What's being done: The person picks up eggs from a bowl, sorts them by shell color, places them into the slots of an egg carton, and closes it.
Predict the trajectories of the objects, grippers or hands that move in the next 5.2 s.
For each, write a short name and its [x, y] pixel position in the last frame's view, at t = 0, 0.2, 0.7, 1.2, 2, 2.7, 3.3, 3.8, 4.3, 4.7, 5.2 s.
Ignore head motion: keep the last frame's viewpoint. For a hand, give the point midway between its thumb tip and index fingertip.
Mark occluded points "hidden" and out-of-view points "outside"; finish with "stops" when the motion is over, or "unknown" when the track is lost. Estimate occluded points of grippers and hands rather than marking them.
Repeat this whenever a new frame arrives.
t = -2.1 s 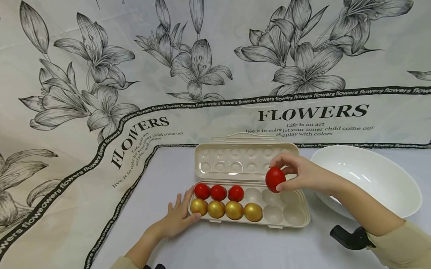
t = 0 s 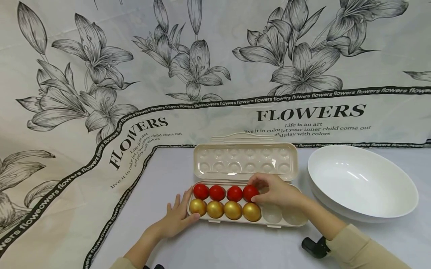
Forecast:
cream plastic egg carton lid: [245, 161] [245, 161] [245, 161] [245, 161] [245, 161] [245, 161] [246, 161] [245, 163] [246, 167] [245, 172] [245, 175]
right hand: [255, 193] [254, 194] [256, 194] [260, 186] [272, 134] [279, 134] [274, 141] [279, 147] [284, 162] [287, 170] [290, 177]

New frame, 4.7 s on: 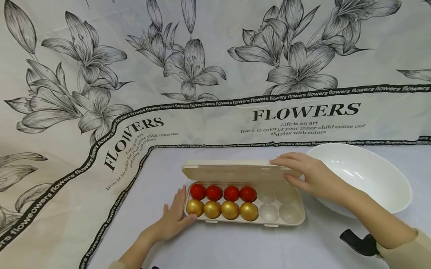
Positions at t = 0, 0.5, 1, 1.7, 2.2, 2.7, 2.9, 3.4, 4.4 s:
cream plastic egg carton lid: [241, 172] [241, 175] [242, 180] [241, 194] [242, 196] [240, 200] [240, 201] [240, 202] hidden
left hand: [198, 199] [195, 197] [197, 188] [210, 204] [218, 210] [225, 212] [228, 212] [229, 213] unknown
right hand: [283, 169] [287, 176] [286, 183] [286, 201] [278, 210] [265, 214] stops

